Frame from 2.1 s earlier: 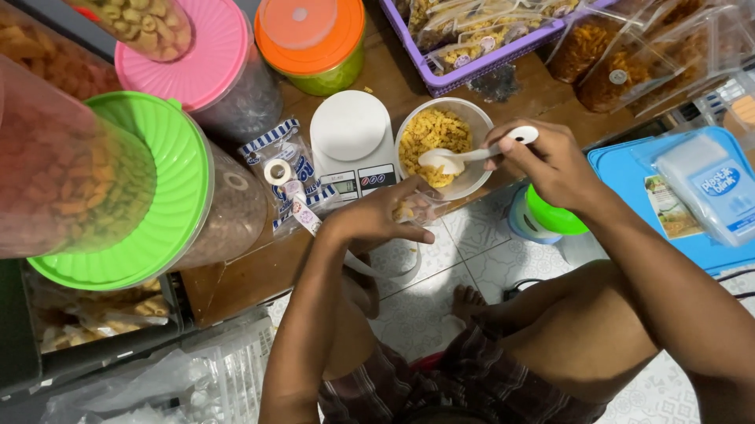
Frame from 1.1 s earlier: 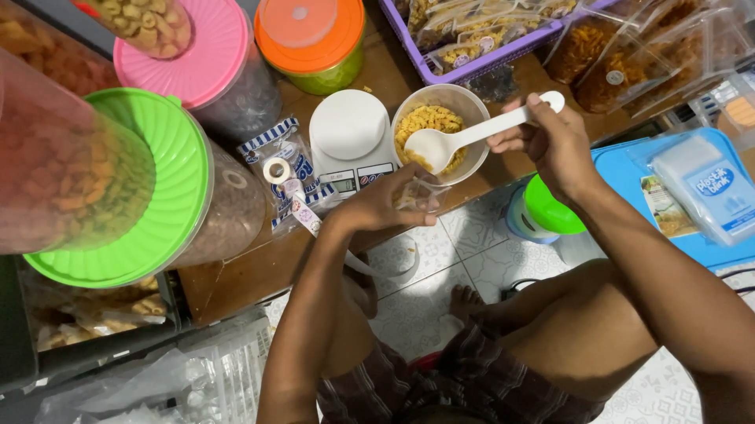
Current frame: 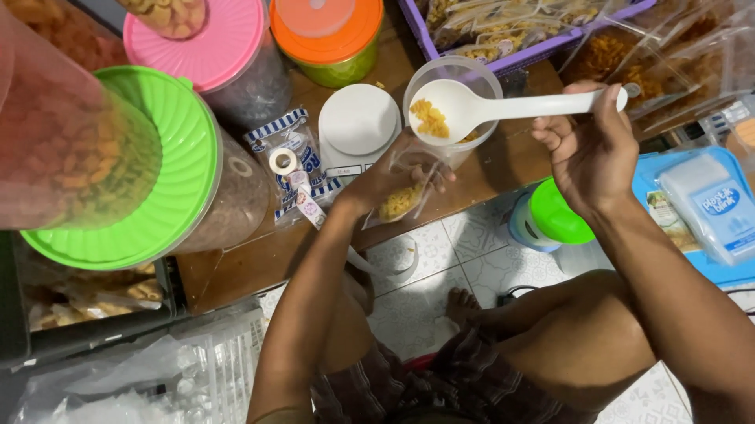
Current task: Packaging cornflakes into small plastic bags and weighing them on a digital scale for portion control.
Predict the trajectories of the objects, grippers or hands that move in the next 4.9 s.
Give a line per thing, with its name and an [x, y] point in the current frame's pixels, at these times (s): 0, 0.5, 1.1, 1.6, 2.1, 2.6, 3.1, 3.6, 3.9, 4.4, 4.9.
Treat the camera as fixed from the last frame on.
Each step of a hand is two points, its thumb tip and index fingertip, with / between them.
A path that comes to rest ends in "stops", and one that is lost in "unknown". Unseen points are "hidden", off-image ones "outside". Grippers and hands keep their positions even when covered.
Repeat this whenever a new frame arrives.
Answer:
white plastic ladle: [507, 108] [496, 123] [513, 113] [494, 125] [481, 158] [489, 162] [505, 140] [531, 103] [521, 109] [507, 135] [525, 107]
small clear bag of cornflakes: [405, 192] [397, 191] [404, 186] [432, 202] [430, 211] [430, 206] [431, 203] [427, 172] [408, 191] [406, 188] [430, 171]
clear plastic tub of cornflakes: [453, 111] [453, 111] [453, 111] [463, 137] [464, 151] [464, 147] [463, 146] [455, 112] stops
left hand: [414, 150]/[447, 150] [404, 170]/[437, 146] [421, 174]/[438, 126] [462, 236]/[460, 190] [463, 245]/[458, 200] [461, 236]/[453, 194] [459, 235]/[453, 191] [446, 192]/[451, 153] [424, 178]/[439, 140] [410, 178]/[438, 148] [453, 191]/[446, 139]
right hand: [613, 89]/[569, 94] [593, 108]/[556, 110] [627, 107]/[574, 111] [512, 133]/[508, 127] [489, 169]/[482, 166] [504, 158]/[495, 158] [548, 109]/[531, 120] [604, 83]/[575, 91] [612, 93]/[575, 96] [578, 134]/[555, 130] [582, 105]/[567, 101]

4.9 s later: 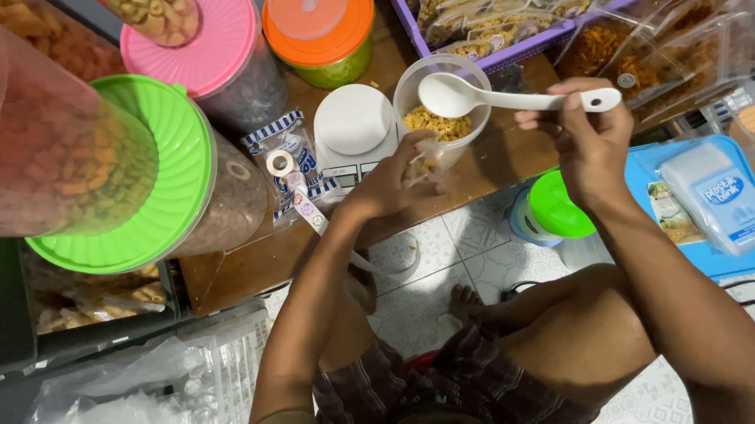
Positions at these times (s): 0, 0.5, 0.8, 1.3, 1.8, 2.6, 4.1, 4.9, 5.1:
white plastic ladle: [512, 101] [459, 145] [470, 156] [469, 159] [474, 160] [479, 155] [488, 142] [522, 92] [505, 115]
small clear bag of cornflakes: [421, 168] [423, 206] [424, 209] [422, 208] [422, 205] [418, 199] [422, 200] [405, 184] [399, 187]
clear plastic tub of cornflakes: [442, 108] [451, 143] [452, 146] [451, 146] [453, 145] [448, 138] [455, 142] [446, 114] [446, 114]
left hand: [444, 188]/[437, 136] [452, 238]/[449, 194] [454, 241]/[451, 196] [454, 239]/[449, 192] [451, 237]/[448, 193] [447, 229]/[443, 186] [448, 229]/[448, 185] [432, 179]/[441, 134] [412, 176]/[431, 135]
right hand: [568, 98]/[555, 94] [476, 169]/[465, 156] [478, 171]/[469, 163] [479, 173]/[469, 167] [485, 162]/[478, 160] [494, 155]/[483, 157] [528, 112]/[502, 126] [612, 73]/[569, 77] [597, 92]/[555, 98]

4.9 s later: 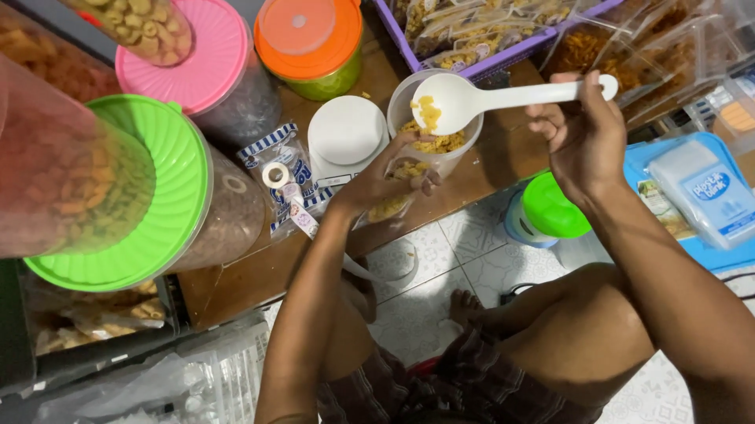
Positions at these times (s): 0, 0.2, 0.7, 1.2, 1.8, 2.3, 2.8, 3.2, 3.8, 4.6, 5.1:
white plastic ladle: [507, 98] [491, 120] [504, 111] [456, 132] [463, 152] [460, 165] [476, 153] [502, 106] [491, 116] [479, 138] [500, 94]
small clear bag of cornflakes: [399, 191] [392, 194] [395, 191] [423, 178] [427, 217] [424, 214] [423, 203] [421, 179] [395, 200] [396, 194] [380, 171]
clear plastic tub of cornflakes: [435, 121] [435, 121] [435, 121] [435, 121] [450, 155] [452, 153] [445, 141] [433, 125] stops
left hand: [424, 185]/[431, 141] [404, 183]/[422, 143] [409, 185]/[425, 137] [448, 208]/[440, 157] [452, 253]/[446, 202] [447, 249]/[439, 199] [448, 236]/[439, 187] [438, 206]/[438, 157] [384, 169]/[419, 137] [382, 168]/[408, 153] [362, 151]/[394, 123]
right hand: [591, 77]/[551, 82] [577, 95]/[538, 103] [587, 103]/[552, 109] [468, 145]/[467, 140] [474, 170]/[465, 163] [471, 174]/[464, 173] [503, 130]/[489, 142] [561, 85]/[534, 93] [577, 96]/[539, 98] [559, 134]/[523, 133] [573, 93]/[547, 87]

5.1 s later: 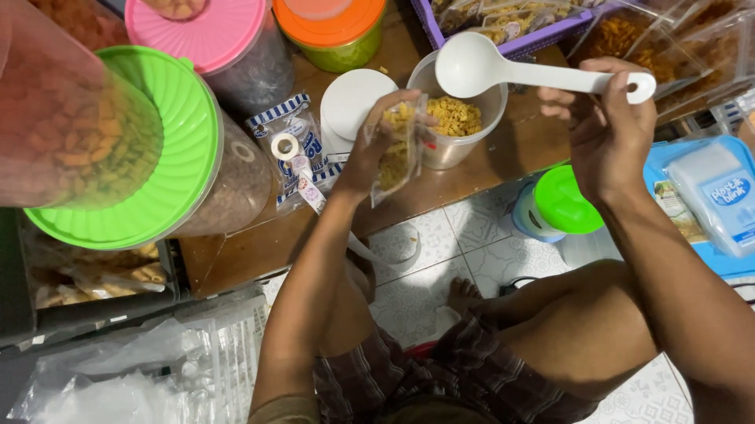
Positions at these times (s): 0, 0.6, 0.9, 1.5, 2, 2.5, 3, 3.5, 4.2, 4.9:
white plastic ladle: [533, 74] [484, 103] [486, 104] [489, 102] [480, 121] [493, 112] [521, 82] [527, 80] [506, 83] [489, 112]
small clear bag of cornflakes: [399, 147] [344, 149] [344, 133] [352, 143] [365, 166] [386, 176] [393, 176] [395, 179] [395, 182] [396, 175]
left hand: [383, 124]/[417, 98] [315, 128]/[331, 82] [330, 128]/[327, 76] [320, 124]/[321, 68] [302, 113]/[363, 79] [379, 130]/[414, 104] [398, 142]/[424, 106] [400, 143]/[425, 103] [386, 137]/[416, 96] [385, 145]/[426, 111]
right hand: [615, 77]/[584, 70] [514, 92]/[513, 81] [515, 91]/[513, 85] [519, 89]/[515, 85] [506, 102]/[497, 106] [523, 81]/[509, 93] [589, 52]/[570, 60] [599, 54]/[580, 60] [590, 64]/[567, 63] [580, 95]/[553, 102]

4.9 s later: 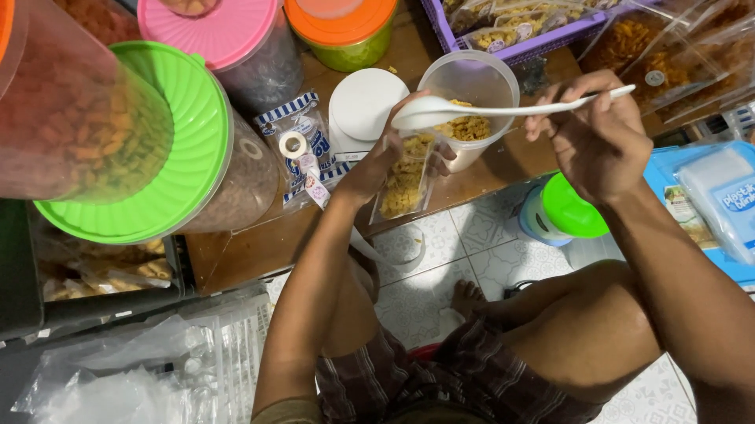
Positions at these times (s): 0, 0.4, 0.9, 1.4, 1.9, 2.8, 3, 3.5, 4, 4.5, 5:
white plastic ladle: [505, 112] [534, 82] [502, 105] [523, 94] stops
small clear bag of cornflakes: [406, 174] [388, 157] [377, 160] [316, 167] [302, 168] [310, 167] [307, 167] [307, 166] [307, 159] [357, 176] [391, 169]
left hand: [396, 144]/[438, 111] [372, 124]/[391, 82] [351, 116]/[361, 79] [280, 127]/[298, 96] [265, 117]/[284, 96] [277, 111]/[310, 102] [270, 113]/[303, 101] [269, 114]/[299, 98] [258, 119]/[292, 92] [328, 125]/[365, 104] [368, 135]/[373, 133]
right hand: [597, 96]/[568, 103] [593, 69]/[577, 67] [535, 84]/[550, 66] [406, 179]/[395, 165] [378, 175]/[395, 119] [413, 178]/[390, 157] [418, 182]/[396, 158] [417, 180]/[391, 158] [388, 173]/[383, 155] [381, 152]/[376, 143] [405, 140]/[404, 141]

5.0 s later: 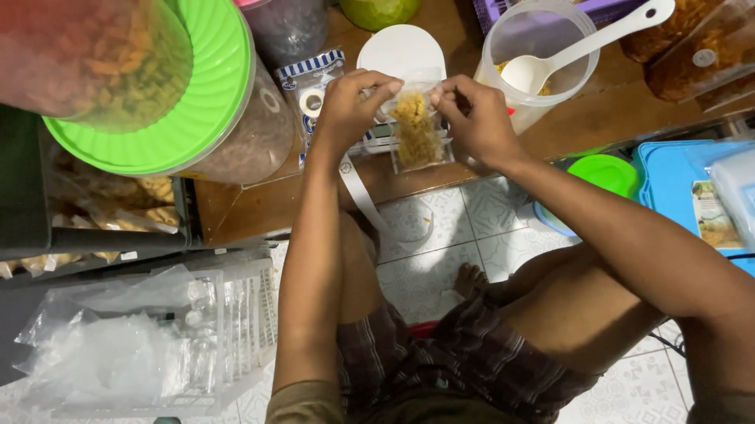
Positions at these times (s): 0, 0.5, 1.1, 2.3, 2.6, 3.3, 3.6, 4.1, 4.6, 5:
small clear bag of cornflakes: [416, 127] [383, 62] [405, 65] [405, 65] [406, 64] [400, 25] [404, 42] [409, 64] [409, 64] [409, 57]
left hand: [398, 84]/[402, 85] [343, 58]/[347, 63] [339, 69]/[336, 66] [362, 76]/[350, 80] [362, 72]/[366, 82] [351, 42]/[352, 59] [359, 50]/[358, 67] [353, 62]/[342, 71] [354, 68]/[345, 73] [365, 64]/[365, 74]
right hand: [435, 96]/[433, 98] [433, 119]/[435, 112] [441, 151]/[447, 152] [440, 153]/[446, 153] [439, 156]/[449, 158] [440, 156]/[449, 159] [439, 158]/[447, 159] stops

